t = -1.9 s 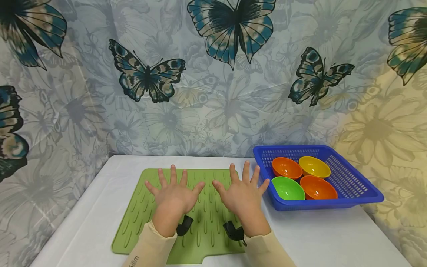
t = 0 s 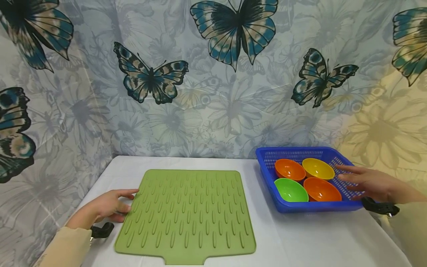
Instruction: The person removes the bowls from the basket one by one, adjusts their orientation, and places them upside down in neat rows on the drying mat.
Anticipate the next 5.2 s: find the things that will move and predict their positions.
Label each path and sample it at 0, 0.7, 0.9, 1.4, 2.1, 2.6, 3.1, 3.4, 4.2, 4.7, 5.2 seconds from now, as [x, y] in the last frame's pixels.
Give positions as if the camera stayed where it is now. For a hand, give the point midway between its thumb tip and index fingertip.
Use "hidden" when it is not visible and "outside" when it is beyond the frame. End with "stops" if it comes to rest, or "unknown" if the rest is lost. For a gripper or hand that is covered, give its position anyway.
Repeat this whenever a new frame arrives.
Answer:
orange plastic bowl: [322, 191] [322, 191] [322, 191] [322, 190] [324, 188] [327, 183] [323, 179] [320, 177] [257, 180] [238, 183] [222, 187]
left hand: [139, 201] [138, 204] [139, 204] [139, 204] [139, 204] [139, 204] [139, 204] [139, 204] [137, 202] [191, 179] [215, 182]
right hand: [342, 172] [336, 186] [336, 187] [335, 188] [339, 187] [342, 184] unknown

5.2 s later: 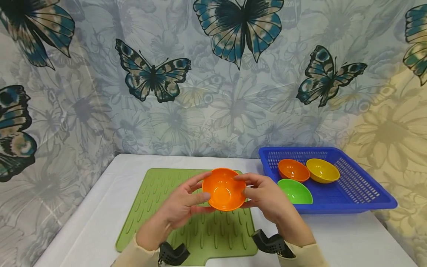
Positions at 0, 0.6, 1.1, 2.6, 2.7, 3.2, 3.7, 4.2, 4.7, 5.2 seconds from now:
orange plastic bowl: [224, 189] [220, 186] [221, 186] [232, 204] [230, 204] [228, 200] [223, 201] [220, 202] [217, 200] [199, 181]
left hand: [218, 183] [216, 184] [224, 198] [231, 231] [233, 224] [221, 191] [222, 194] [218, 194] [218, 198] [198, 180]
right hand: [243, 186] [254, 167] [252, 175] [245, 196] [245, 196] [243, 192] [238, 192] [229, 202] [227, 196] [209, 178]

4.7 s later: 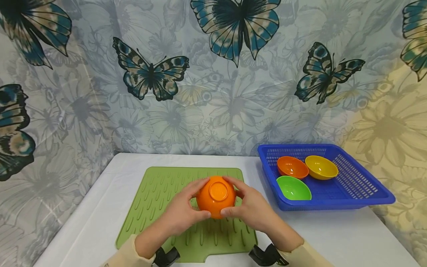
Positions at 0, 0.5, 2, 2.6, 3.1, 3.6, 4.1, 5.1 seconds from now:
orange plastic bowl: [216, 197] [198, 179] [157, 173] stops
left hand: [217, 196] [197, 178] [157, 171] [157, 171] [160, 170] stops
right hand: [226, 194] [208, 176] [166, 169] [166, 169] [165, 170] [169, 171] [179, 165] [278, 153]

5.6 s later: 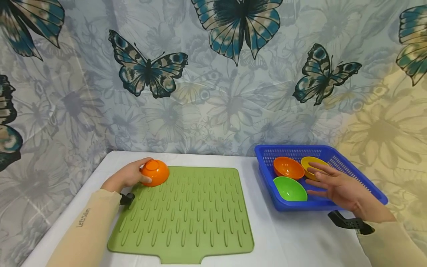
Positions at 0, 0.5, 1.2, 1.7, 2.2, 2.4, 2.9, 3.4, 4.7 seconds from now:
green plastic bowl: [290, 190] [290, 190] [290, 190] [290, 189] [290, 188] [292, 184] [298, 177] [285, 176] [238, 203]
left hand: [157, 170] [157, 170] [157, 170] [157, 170] [157, 169] [157, 169] [158, 170] [156, 168] [221, 199]
right hand: [319, 168] [308, 177] [303, 189] [305, 192] [307, 191] [309, 186] [314, 178] [300, 175] [256, 199]

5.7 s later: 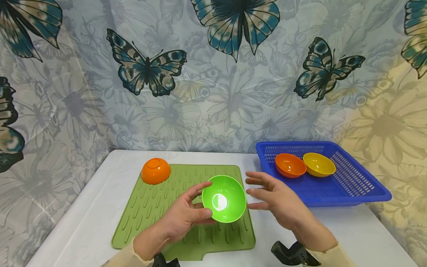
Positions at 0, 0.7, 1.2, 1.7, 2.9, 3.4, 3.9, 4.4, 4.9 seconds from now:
green plastic bowl: [224, 199] [219, 197] [225, 212] [227, 220] [228, 203] [224, 204] [223, 205] [221, 196] [223, 174]
left hand: [218, 198] [219, 211] [224, 235] [227, 249] [223, 198] [220, 197] [223, 202] [221, 195] [224, 172]
right hand: [252, 185] [251, 187] [248, 195] [240, 207] [244, 199] [236, 200] [235, 201] [235, 193] [236, 172]

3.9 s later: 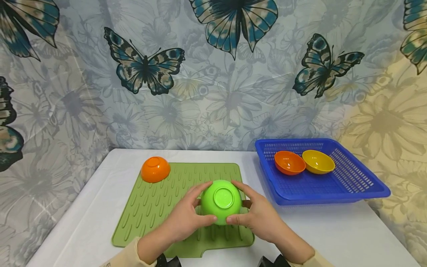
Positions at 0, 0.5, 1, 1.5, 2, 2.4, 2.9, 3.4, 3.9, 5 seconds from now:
green plastic bowl: [222, 202] [220, 194] [222, 173] [226, 170] stops
left hand: [221, 200] [220, 193] [223, 170] [227, 167] stops
right hand: [234, 199] [234, 191] [235, 170] [238, 167] [240, 168] [239, 167] [239, 167] [239, 168] [240, 168] [290, 150]

